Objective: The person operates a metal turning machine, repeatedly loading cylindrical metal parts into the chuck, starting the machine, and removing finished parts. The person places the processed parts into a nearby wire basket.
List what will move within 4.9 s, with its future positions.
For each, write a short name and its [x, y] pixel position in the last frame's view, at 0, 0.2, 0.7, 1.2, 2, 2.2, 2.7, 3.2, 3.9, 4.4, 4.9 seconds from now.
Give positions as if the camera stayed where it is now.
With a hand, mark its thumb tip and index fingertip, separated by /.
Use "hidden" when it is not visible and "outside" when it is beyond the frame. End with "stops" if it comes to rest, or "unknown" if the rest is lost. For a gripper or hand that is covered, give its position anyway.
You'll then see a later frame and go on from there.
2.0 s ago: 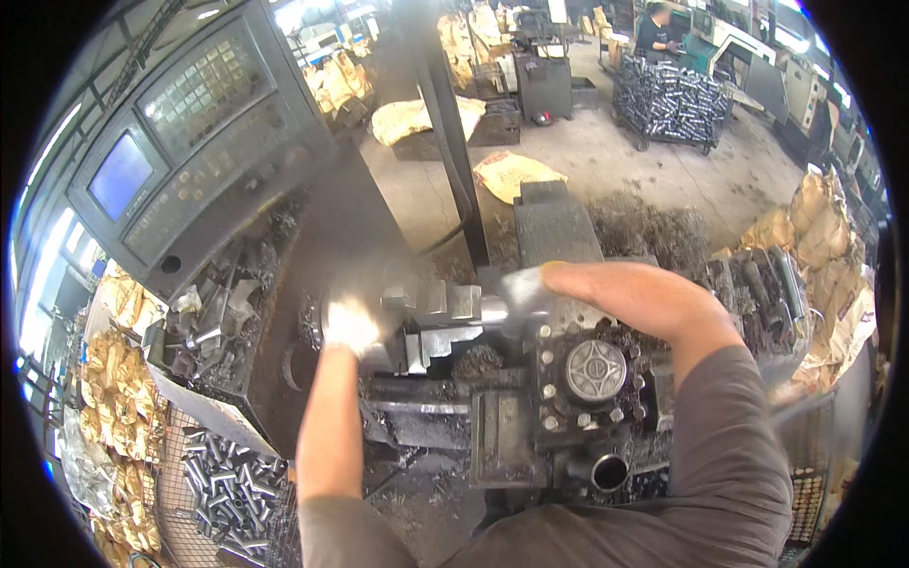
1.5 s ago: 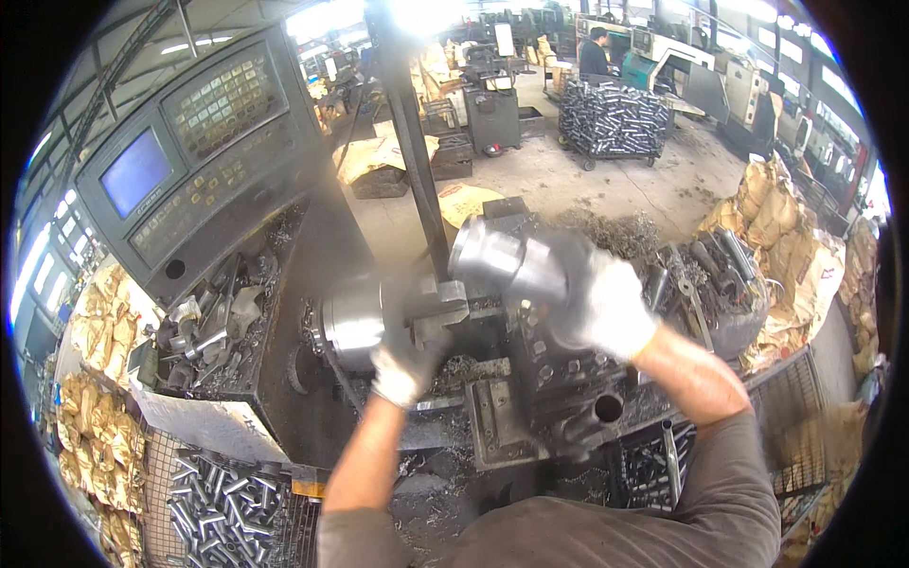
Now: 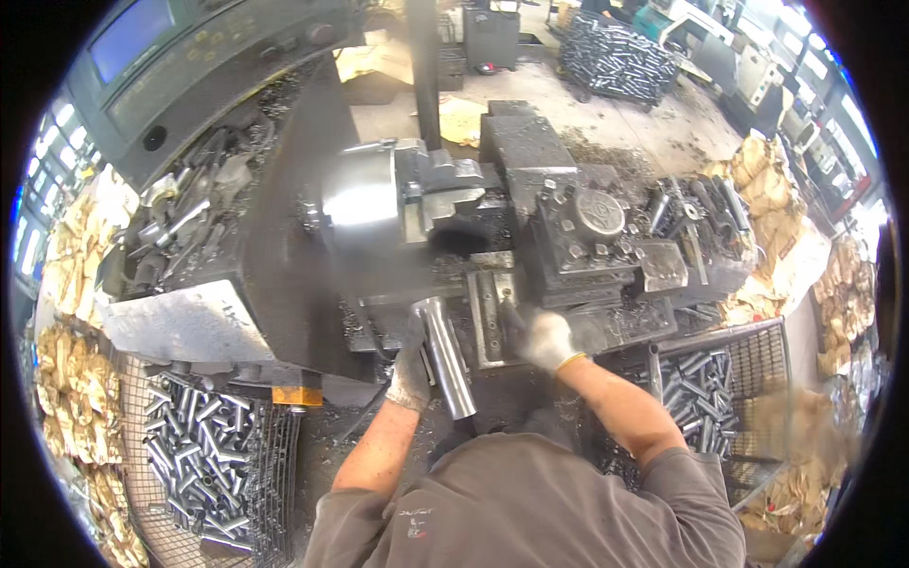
shiny steel tube: [443, 358] [446, 324] [503, 154] [482, 191] [482, 178] [482, 178] hidden hidden hidden hidden hidden
split metal clamping sleeve: [510, 321] [478, 303] [490, 162] hidden hidden hidden hidden hidden hidden hidden hidden
left hand: [415, 317]/[450, 325] [395, 298]/[430, 283] [399, 344]/[399, 333] [286, 432]/[306, 430] [278, 368]/[243, 355] [287, 204]/[259, 165] [348, 191]/[334, 165] outside outside outside [254, 552]/[250, 552]
right hand: [509, 334]/[513, 313] [481, 331]/[489, 306] [529, 169]/[522, 152] [510, 212]/[508, 194] [606, 262]/[587, 242] [583, 317]/[569, 299] [523, 394]/[510, 376] [425, 555]/[415, 550] outside [282, 559]/[278, 552] [254, 517]/[255, 508]

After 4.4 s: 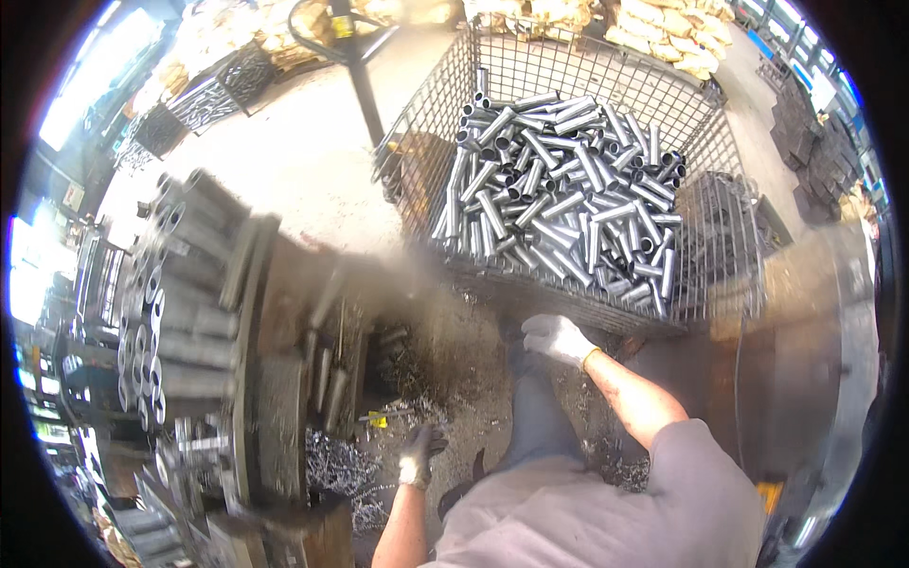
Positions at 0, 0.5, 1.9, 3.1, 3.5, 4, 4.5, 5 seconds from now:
left hand: [427, 428]/[432, 428] [498, 263]/[492, 251] outside outside outside outside outside outside
right hand: [526, 345]/[525, 328] [500, 232]/[510, 234] [431, 451]/[416, 429] outside outside outside outside outside

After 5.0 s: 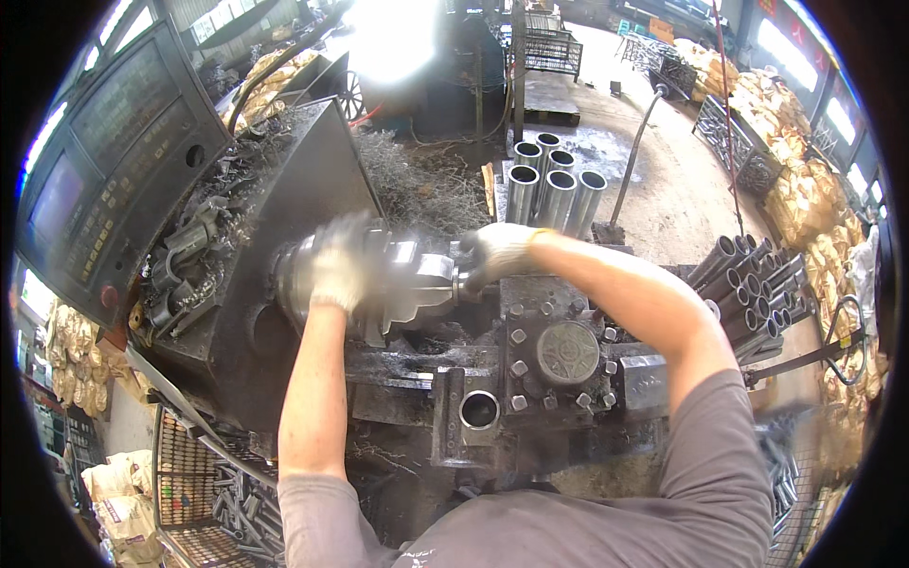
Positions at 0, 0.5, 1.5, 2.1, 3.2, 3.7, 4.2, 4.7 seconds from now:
shiny steel tube: [479, 415] [479, 415] [479, 415] [436, 403] [621, 468] [503, 259] [462, 285] [466, 288]
shiny steel tube: [462, 270] [480, 281] [469, 475] [556, 459] stops
split metal clamping sleeve: hidden hidden [437, 469] [459, 448] hidden [508, 257] [464, 285] [461, 288]
left hand: [378, 228]/[367, 205] [363, 255]/[350, 237] [411, 446]/[438, 444] [406, 385]/[408, 366] [485, 379]/[485, 364] [456, 416]/[456, 405] [345, 471]/[349, 468] [304, 463]/[317, 463]
right hand: [474, 285]/[478, 265] [513, 298]/[516, 279] [476, 498]/[481, 472] [507, 498]/[505, 474] [588, 487]/[568, 420] [542, 267]/[526, 240] [486, 317]/[486, 294] [496, 313]/[510, 296]

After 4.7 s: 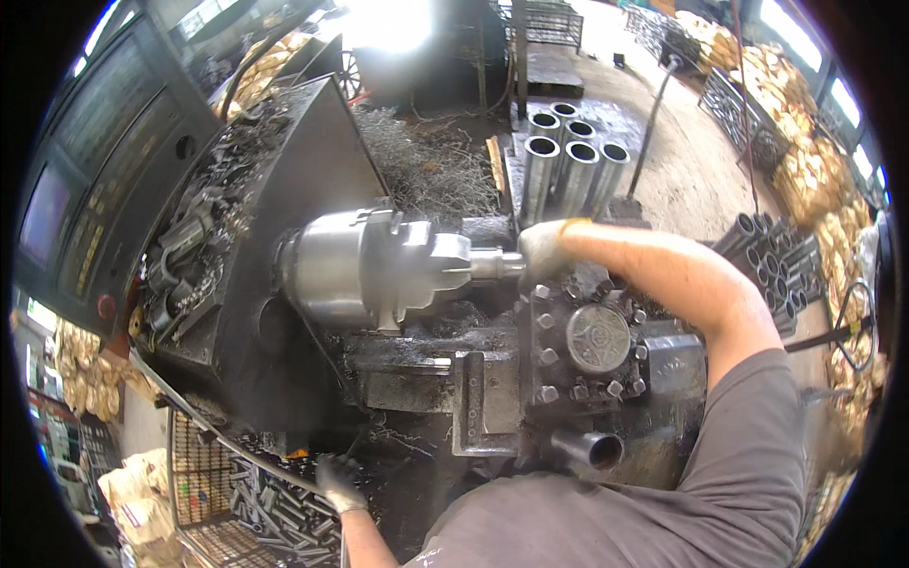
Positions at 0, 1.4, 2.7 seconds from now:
shiny steel tube: [490, 266] [480, 249] hidden
shiny steel tube: [585, 449] [585, 449] outside
left hand: [320, 450]/[333, 450] [151, 273]/[117, 252] outside
right hand: [522, 292]/[535, 273] [670, 420]/[676, 403] outside

